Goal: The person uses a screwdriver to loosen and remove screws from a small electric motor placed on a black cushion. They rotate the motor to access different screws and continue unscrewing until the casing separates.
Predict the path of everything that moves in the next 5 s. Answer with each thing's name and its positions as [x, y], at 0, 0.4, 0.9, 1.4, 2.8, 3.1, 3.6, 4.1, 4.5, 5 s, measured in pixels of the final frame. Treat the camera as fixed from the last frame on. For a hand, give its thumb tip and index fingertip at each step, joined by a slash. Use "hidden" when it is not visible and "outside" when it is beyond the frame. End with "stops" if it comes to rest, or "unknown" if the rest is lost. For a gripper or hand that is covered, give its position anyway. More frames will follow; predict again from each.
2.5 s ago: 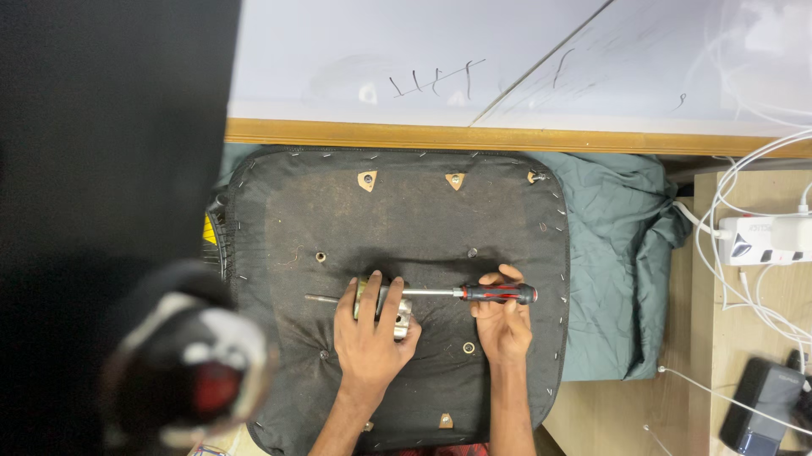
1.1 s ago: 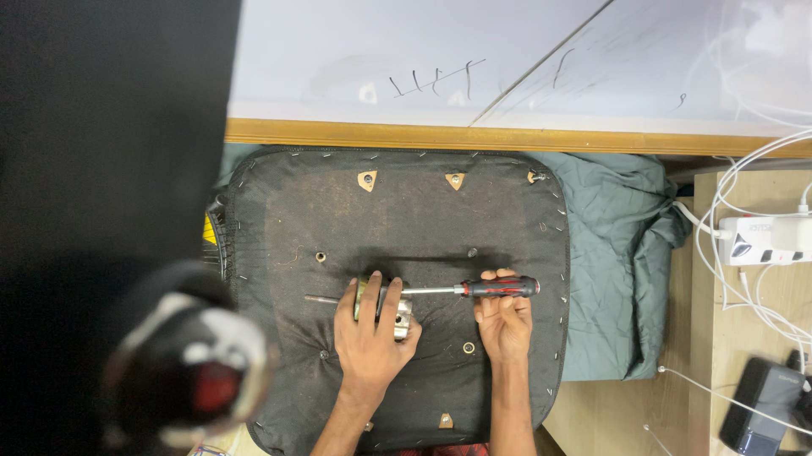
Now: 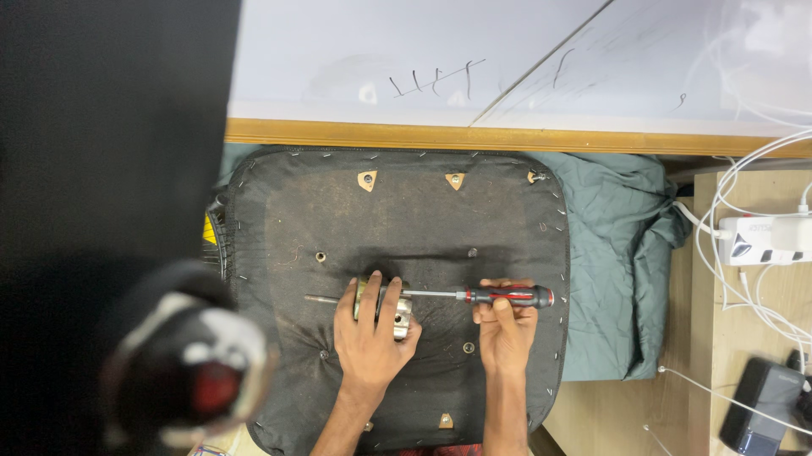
red and black screwdriver: [481, 295] [483, 293] [483, 295] [483, 298] [484, 295] [482, 301] [484, 300] [484, 306] [484, 305] [535, 300]
right hand: [498, 293]/[507, 282] [505, 306]/[514, 273] [506, 303]/[510, 277] [501, 298]/[504, 277] [505, 315]/[513, 288] [505, 314]/[509, 285] [499, 312]/[500, 292] [501, 309]/[497, 295] [499, 308]/[499, 289] [554, 311]/[557, 291]

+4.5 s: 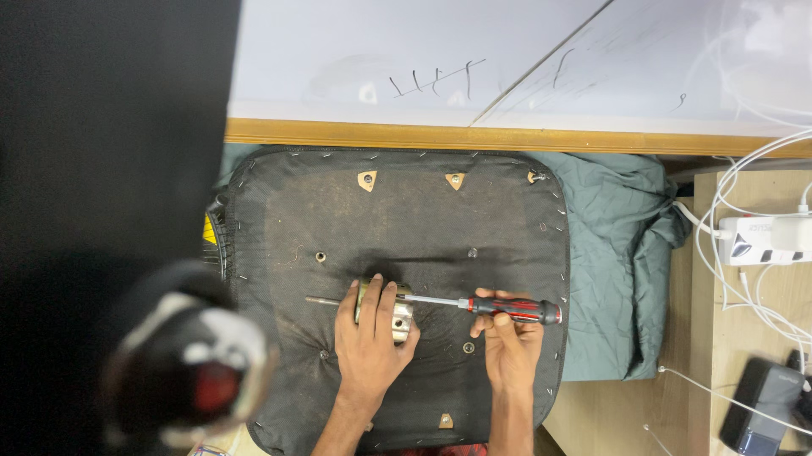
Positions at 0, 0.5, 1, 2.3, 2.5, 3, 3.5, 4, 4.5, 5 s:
red and black screwdriver: [485, 305] [536, 300] [530, 298] [523, 276] [519, 272] [529, 271] [535, 279] [529, 282] [533, 278] [533, 285]
right hand: [499, 309]/[499, 289] [555, 312]/[557, 291] [525, 302]/[547, 292] [499, 276]/[527, 259] [502, 279]/[533, 257] [515, 281]/[541, 259] [526, 277]/[559, 266] [518, 289]/[551, 262] [522, 288]/[554, 265] [524, 290]/[548, 273]

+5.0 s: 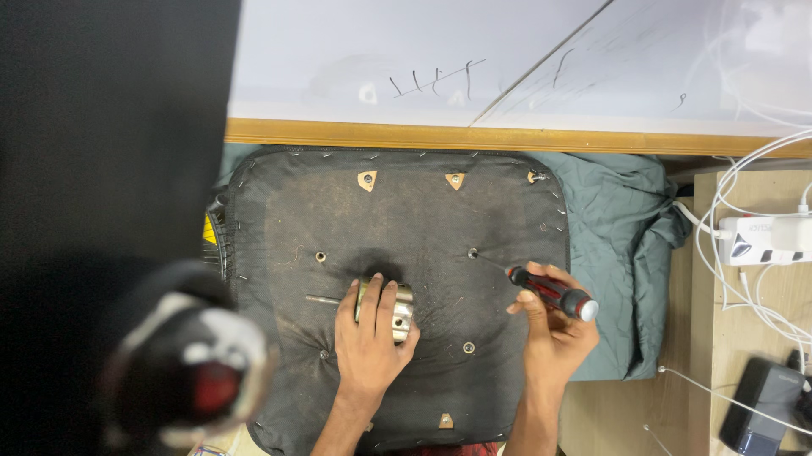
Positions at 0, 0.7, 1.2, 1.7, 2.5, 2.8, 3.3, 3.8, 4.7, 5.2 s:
red and black screwdriver: [533, 284] [539, 293] [554, 304] [470, 327] [462, 329] [459, 329] [462, 324] [462, 318] [465, 323] [466, 330]
left hand: [407, 318]/[389, 285] [406, 319]/[390, 283] [402, 326]/[370, 272] [391, 320]/[398, 283] [372, 316]/[385, 280] [369, 314]/[380, 280] [384, 325]/[379, 280] [401, 333]/[380, 282] [400, 337]/[380, 281] [404, 345]/[379, 282]
right hand: [524, 289]/[548, 272] [524, 295]/[560, 280] [568, 306]/[585, 304] [514, 324]/[498, 309] [500, 334]/[486, 315] [497, 335]/[483, 315] [502, 330]/[484, 310] [501, 337]/[493, 298] [498, 348]/[506, 310] [491, 343]/[508, 308]

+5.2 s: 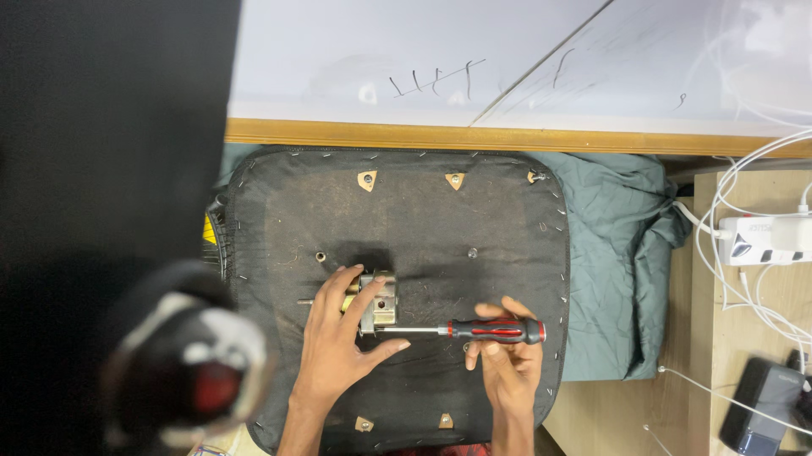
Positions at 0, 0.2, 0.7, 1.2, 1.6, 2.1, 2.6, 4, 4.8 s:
left hand: [404, 345]/[379, 282] [402, 339]/[380, 281] [399, 338]/[380, 280] [396, 333]/[379, 280] [395, 331]/[378, 280] [395, 330]/[378, 279] [394, 330]/[377, 280] [394, 328]/[378, 280] [402, 337]/[378, 280]

